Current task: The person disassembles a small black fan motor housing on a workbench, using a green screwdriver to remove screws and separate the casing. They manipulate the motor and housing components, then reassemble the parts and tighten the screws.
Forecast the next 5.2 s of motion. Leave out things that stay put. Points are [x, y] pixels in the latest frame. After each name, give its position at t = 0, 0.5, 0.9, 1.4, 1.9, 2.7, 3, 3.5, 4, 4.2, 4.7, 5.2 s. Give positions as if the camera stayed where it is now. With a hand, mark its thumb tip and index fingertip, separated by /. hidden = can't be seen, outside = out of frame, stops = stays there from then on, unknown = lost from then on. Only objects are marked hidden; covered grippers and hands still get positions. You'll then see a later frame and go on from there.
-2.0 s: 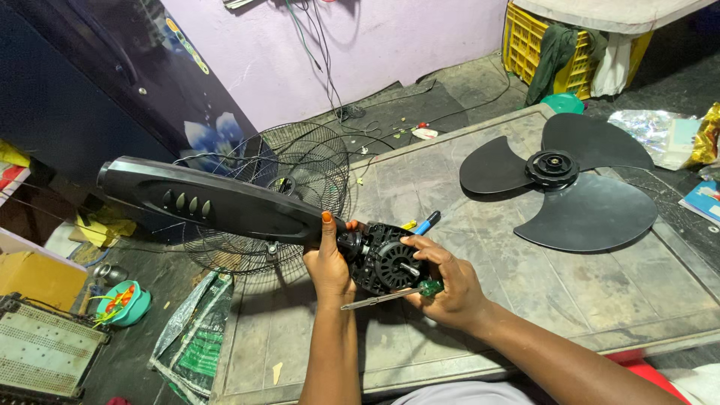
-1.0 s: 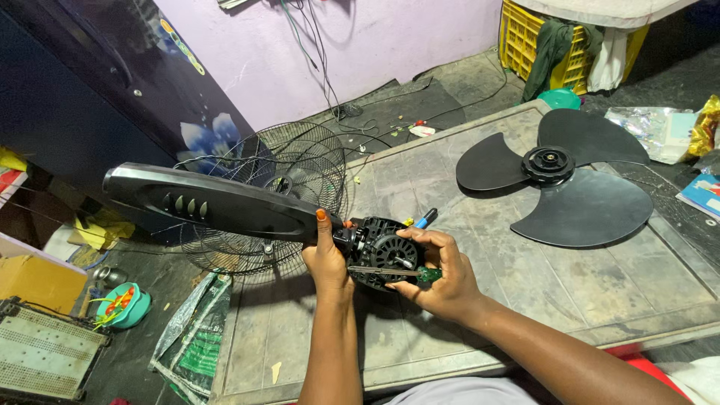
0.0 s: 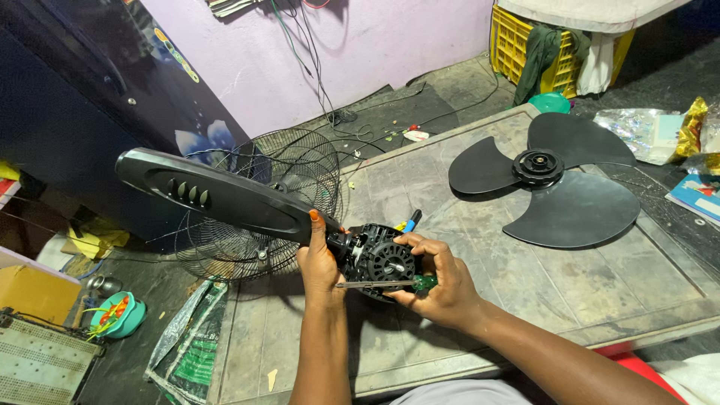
black fan column with motor: [259, 210] [263, 208] [265, 209] [262, 215] [262, 217] [268, 212] [266, 217] [266, 245] [336, 227] [342, 227] [369, 250] [342, 250]
green-handled screwdriver: [396, 283] [401, 281] [407, 275] [458, 240] [510, 247] [465, 281] [444, 269] [444, 222] [464, 216] [466, 217] [481, 276] [545, 238]
left hand: [313, 216]/[334, 230] [318, 215]/[339, 229] [317, 214]/[336, 229] [309, 219]/[332, 231] [310, 222]/[333, 233] [327, 216]/[338, 227] [324, 216]/[335, 228] [341, 239]/[341, 236] [400, 262]/[364, 199] [412, 250]/[392, 212] [394, 295]/[394, 268] [391, 297]/[386, 266]
right hand: [389, 294]/[415, 251] [394, 295]/[417, 250] [402, 306]/[414, 234] [497, 245]/[501, 226] [561, 270]/[562, 224] [400, 313]/[404, 238] [402, 304]/[397, 229] [426, 252]/[409, 201] [457, 236]/[435, 209] [461, 240]/[435, 209] [473, 297]/[460, 283] [544, 224]/[533, 215]

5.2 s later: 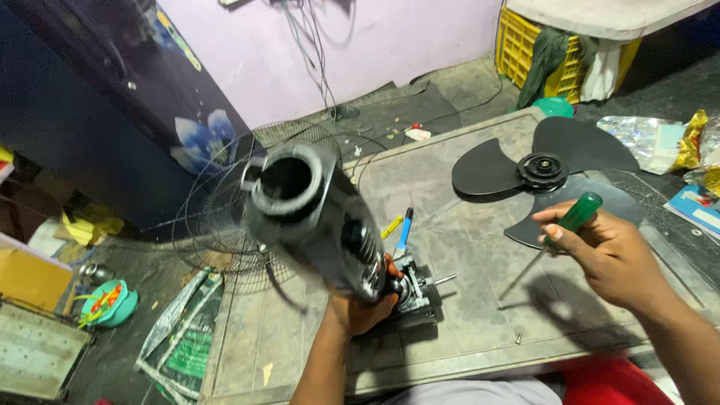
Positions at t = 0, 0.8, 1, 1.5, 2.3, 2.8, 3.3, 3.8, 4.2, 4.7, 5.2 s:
black fan column with motor: [343, 247] [326, 307] [322, 307] [331, 313] [358, 280] [343, 310] [337, 305] [358, 300] [343, 305] [345, 310] [384, 266]
green-handled screwdriver: [549, 245] [511, 247] [522, 239] [552, 292] [462, 293] [462, 289] [463, 289] [468, 285] [468, 288] [469, 290] [476, 288]
left hand: [390, 297]/[387, 265] [395, 307]/[389, 275] [393, 308]/[387, 277] [393, 314]/[384, 275] [402, 325]/[396, 279] [401, 324]/[390, 280] [395, 322]/[390, 279] [392, 328]/[389, 283] [395, 327]/[392, 281] [406, 318]/[405, 271] [416, 319]/[416, 269]
right hand: [549, 231]/[539, 222] [538, 232]/[558, 204] [553, 224]/[573, 198] [501, 287]/[514, 249] [439, 337]/[432, 281] [441, 339]/[435, 278] [442, 340]/[434, 277] [443, 337]/[433, 273] [446, 336]/[435, 275] [446, 338]/[436, 276] [450, 332]/[437, 272]

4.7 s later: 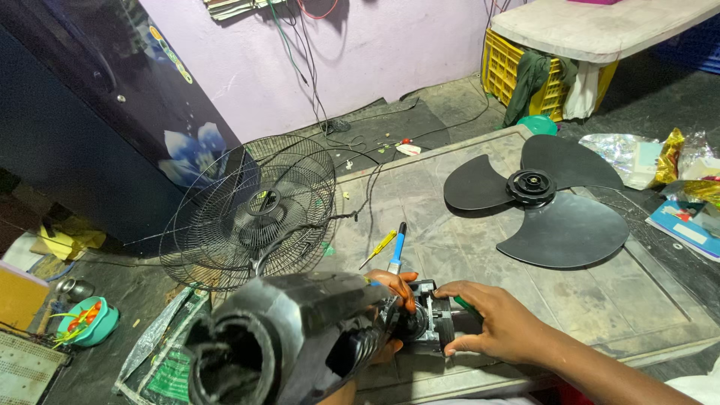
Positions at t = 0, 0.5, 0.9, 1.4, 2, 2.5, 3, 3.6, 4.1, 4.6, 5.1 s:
black fan column with motor: [343, 328] [382, 282] [366, 283] [366, 283] [344, 209] [319, 221] [318, 231] [310, 246] [307, 252] stops
green-handled screwdriver: [468, 306] [475, 304] [475, 302] [474, 300] [430, 254] [418, 261] [417, 262] [424, 261] [522, 237] [516, 249] [485, 251]
left hand: [406, 336]/[404, 287] [415, 337]/[414, 285] [412, 331]/[410, 282] [405, 336]/[405, 283] [374, 266]/[364, 216] [356, 239]/[350, 237] [355, 243]/[349, 239] stops
right hand: [446, 356]/[435, 292] [450, 349]/[435, 288] [450, 348]/[438, 288] [446, 346]/[432, 285] [410, 290]/[401, 242] [401, 298]/[391, 248] [400, 298]/[391, 250] [405, 299]/[395, 246] [531, 192]/[521, 198] [562, 225]/[554, 229] [525, 234]/[523, 235]

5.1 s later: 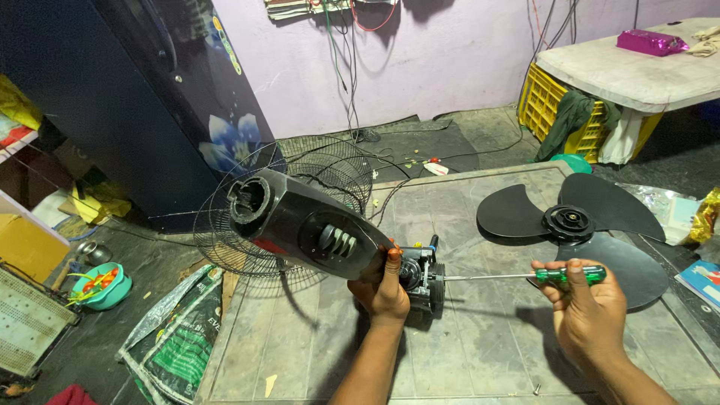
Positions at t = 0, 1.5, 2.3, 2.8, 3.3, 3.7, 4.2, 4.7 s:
right hand: [572, 265]/[568, 266] [548, 300]/[542, 277] [538, 295]/[532, 269] [533, 281]/[530, 267] [537, 293]/[524, 281] [557, 303]/[524, 288] [533, 294]/[516, 278] [550, 295]/[511, 279]

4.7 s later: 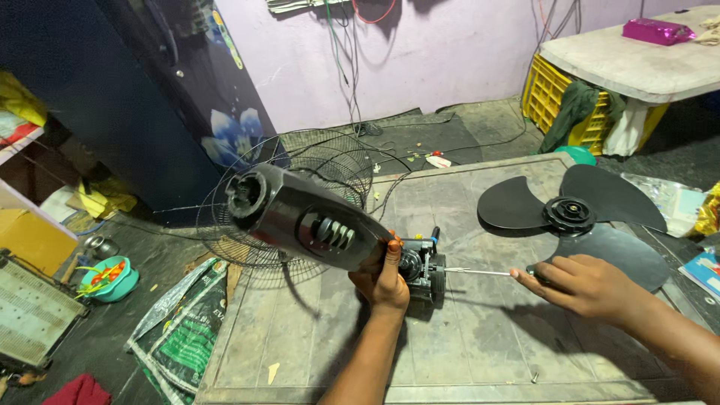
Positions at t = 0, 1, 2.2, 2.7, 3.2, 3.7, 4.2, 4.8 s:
black fan column with motor: [344, 239] [338, 238] [359, 239] [367, 235] [350, 243] [344, 242] [346, 241] [344, 229]
green-handled screwdriver: [512, 273] [506, 278] [514, 273] [518, 270] [514, 275] [522, 273] [522, 274] [525, 283]
right hand: [547, 285]/[508, 269] [525, 290]/[500, 273] [526, 287]/[538, 274] [529, 284]/[538, 269] [523, 270]/[534, 279] [532, 286]/[538, 276] [533, 289]/[536, 272] [533, 298]/[543, 283]

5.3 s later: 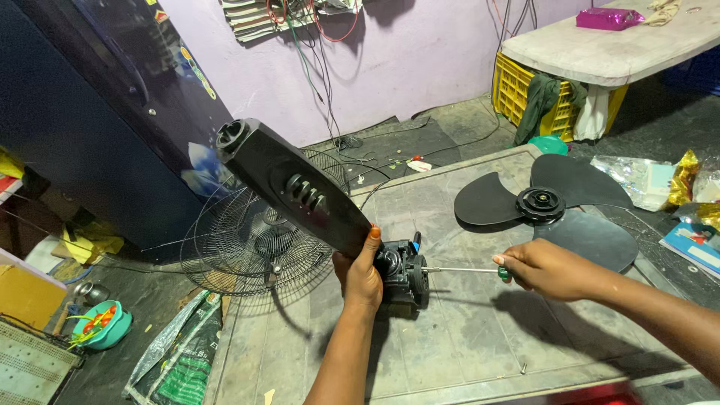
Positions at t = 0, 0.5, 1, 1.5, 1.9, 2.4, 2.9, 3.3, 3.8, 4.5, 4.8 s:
black fan column with motor: [328, 216] [337, 190] [334, 195] [332, 191] [335, 190] stops
green-handled screwdriver: [493, 270] [489, 269] [485, 283] [480, 288] [479, 296] [476, 299] [473, 291] [479, 305] [481, 298] [479, 306] [477, 305]
left hand: [376, 231]/[371, 227] [386, 239]/[372, 241] [385, 241]/[381, 237] [386, 240]/[380, 239] [387, 240]/[379, 238] [386, 241]/[380, 240] [384, 240]/[378, 234] [385, 239]/[378, 235] [386, 239]/[375, 235] [389, 240]/[377, 234] [387, 242]/[382, 238]
right hand: [495, 261]/[514, 277] [498, 283]/[506, 270] [493, 294]/[503, 281] [485, 289]/[489, 303] [485, 298]/[499, 300] [486, 318]/[486, 303] [497, 313]/[487, 293] [482, 315]/[481, 311] [507, 324]/[490, 294] [484, 310]/[486, 310] [488, 325]/[486, 308]

